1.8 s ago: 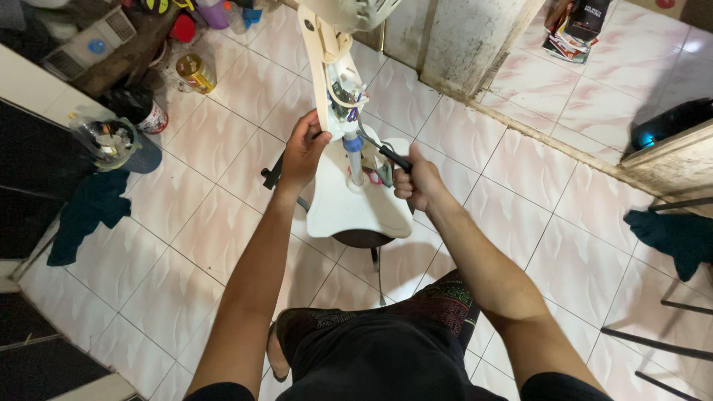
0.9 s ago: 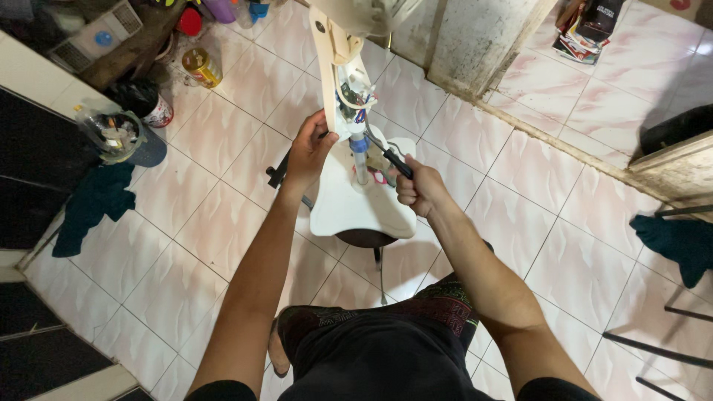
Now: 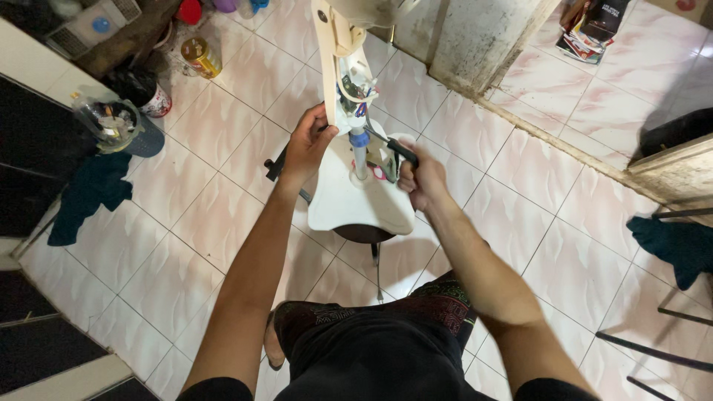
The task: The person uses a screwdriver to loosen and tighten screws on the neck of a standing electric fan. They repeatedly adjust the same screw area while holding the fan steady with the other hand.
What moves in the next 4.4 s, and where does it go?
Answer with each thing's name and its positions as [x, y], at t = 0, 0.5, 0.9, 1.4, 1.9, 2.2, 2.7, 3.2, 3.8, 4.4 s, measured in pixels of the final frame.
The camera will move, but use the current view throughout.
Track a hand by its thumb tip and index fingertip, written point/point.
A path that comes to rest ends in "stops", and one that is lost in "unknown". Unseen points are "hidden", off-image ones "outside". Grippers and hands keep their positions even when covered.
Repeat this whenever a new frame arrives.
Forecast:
right hand: [415, 148]/[398, 147] [404, 165]/[382, 145] [404, 145]/[397, 161] [411, 165]/[394, 139] [414, 152]/[402, 149] [408, 150]/[411, 136] [402, 161]/[402, 144] [404, 145]/[404, 139] [412, 147]/[413, 132] [404, 174]/[379, 152]

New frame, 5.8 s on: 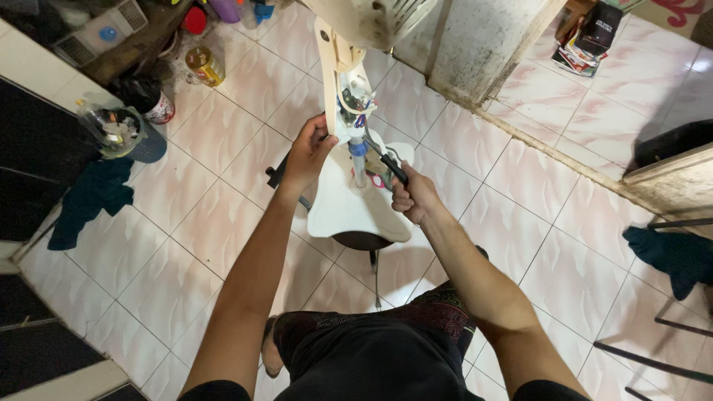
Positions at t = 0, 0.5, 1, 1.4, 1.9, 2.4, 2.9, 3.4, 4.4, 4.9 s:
right hand: [411, 156]/[396, 174] [411, 180]/[388, 159] [399, 163]/[390, 181] [405, 173]/[392, 150] [398, 163]/[394, 153] [405, 179]/[392, 171] [398, 161]/[390, 157] [405, 172]/[389, 152] [405, 176]/[374, 154] [387, 149]/[379, 168]

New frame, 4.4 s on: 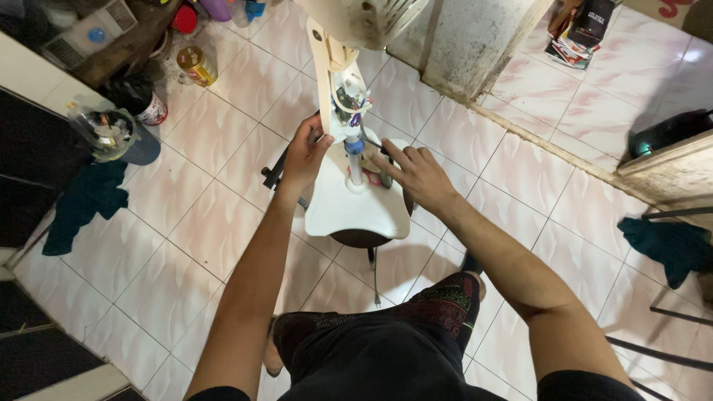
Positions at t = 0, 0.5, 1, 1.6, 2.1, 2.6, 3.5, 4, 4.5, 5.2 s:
black-handled screwdriver: [382, 149] [381, 153] [379, 150] [384, 154] [379, 158] [381, 154] [380, 156] [432, 170] [458, 119] [436, 126]
cream plastic fan neck cover: [371, 160] [371, 160] [371, 160] [371, 160] [371, 160] [371, 160] [371, 160] [367, 149] [404, 145] [410, 141]
left hand: [331, 137]/[327, 117] [328, 136]/[324, 114] [329, 138]/[325, 119] [325, 135]/[323, 115] [328, 138]/[323, 118] [327, 137]/[322, 117] [327, 138]/[321, 117] [378, 163]/[362, 151] [384, 164]/[375, 149] [359, 161]/[354, 154]
right hand: [403, 175]/[372, 153] [385, 147]/[376, 167] [402, 174]/[382, 147] [393, 150]/[393, 168] [392, 188]/[362, 167] [385, 166]/[388, 159] [388, 160]/[385, 178] [431, 167]/[427, 174] [454, 128]/[452, 133] [430, 155]/[418, 147]

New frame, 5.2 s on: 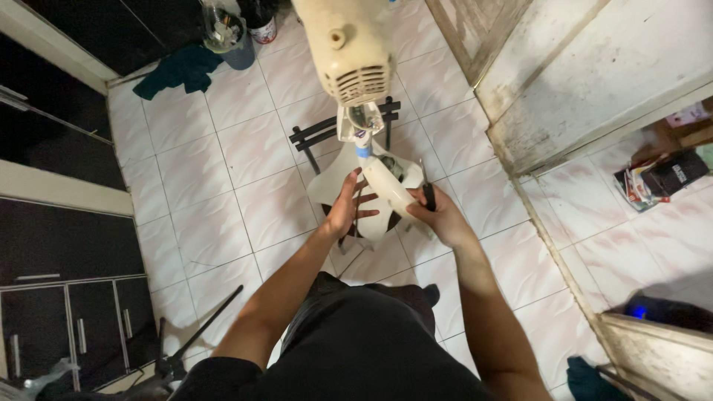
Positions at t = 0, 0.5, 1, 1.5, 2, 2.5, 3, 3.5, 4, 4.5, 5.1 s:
black-handled screwdriver: [428, 190] [456, 154] [420, 144] [438, 149] [408, 150] [402, 165] [422, 119] [408, 75] [385, 92] [389, 88] [375, 83]
cream plastic fan neck cover: [390, 187] [385, 197] [373, 151] [421, 142] [390, 144] [373, 149] [346, 143] [365, 126] [358, 153] [345, 154] [366, 120]
left hand: [353, 176]/[361, 168] [369, 207]/[356, 189] [378, 187]/[381, 182] [415, 196]/[389, 183] [385, 194]/[369, 181] [400, 161]/[346, 145] [381, 129]/[329, 137] [389, 122]/[343, 127] [387, 147]/[340, 149] [375, 147]/[326, 155] [391, 116]/[345, 122]
right hand: [407, 208]/[405, 196] [441, 156]/[425, 156] [403, 164]/[398, 147] [406, 160]/[425, 145] [373, 165]/[401, 143] [387, 174]/[396, 144] [418, 135]/[401, 116] [410, 94]/[407, 87] [388, 109]/[387, 103] [391, 105]/[385, 100] [388, 100]/[361, 93]

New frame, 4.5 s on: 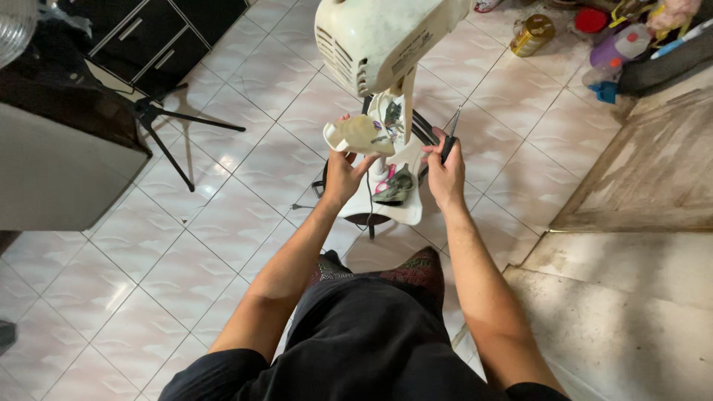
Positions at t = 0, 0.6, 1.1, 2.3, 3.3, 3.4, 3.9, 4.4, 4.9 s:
black-handled screwdriver: [449, 141] [437, 123] [432, 130] [430, 122] [412, 89] [412, 87] [418, 119] [429, 108] [419, 104]
cream plastic fan neck cover: [359, 136] [421, 139] [426, 136] [423, 130] [388, 119] [387, 118] [378, 107] [371, 109] [375, 102]
left hand: [379, 157]/[347, 119] [414, 154]/[377, 114] [417, 153]/[380, 111] [382, 139]/[373, 115] [369, 87]/[371, 83] [365, 91]/[370, 89] [345, 93]/[360, 85] [353, 85]/[367, 87] [382, 82]/[395, 84]
right hand: [435, 153]/[436, 144] [429, 144]/[420, 116] [425, 151]/[423, 143] [404, 144]/[417, 129] [388, 97]/[398, 95] [388, 101]/[399, 102] [414, 109]/[401, 114] [419, 102]/[417, 96] [392, 97]/[411, 84]

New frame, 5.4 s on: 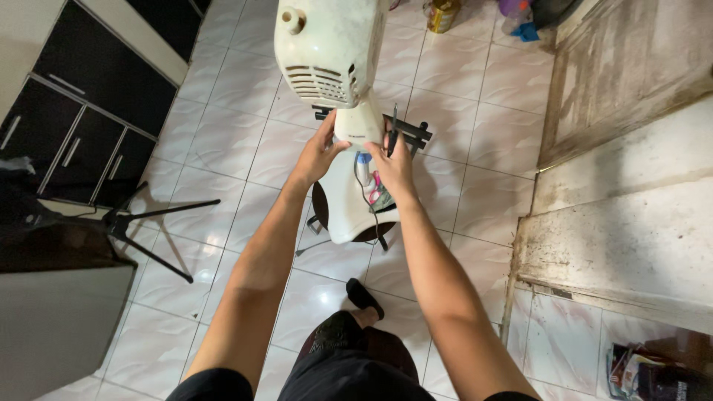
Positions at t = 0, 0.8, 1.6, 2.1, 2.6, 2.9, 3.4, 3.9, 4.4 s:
black-handled screwdriver: [392, 136] [494, 302] outside outside outside outside outside outside [359, 362]
cream plastic fan neck cover: [358, 123] [403, 116] stops
left hand: [351, 144]/[340, 107] [411, 286]/[403, 245] outside outside outside outside outside outside [305, 271]/[315, 265]
right hand: [367, 142]/[382, 116] [477, 303]/[510, 290] outside outside outside outside outside outside [359, 377]/[355, 367]

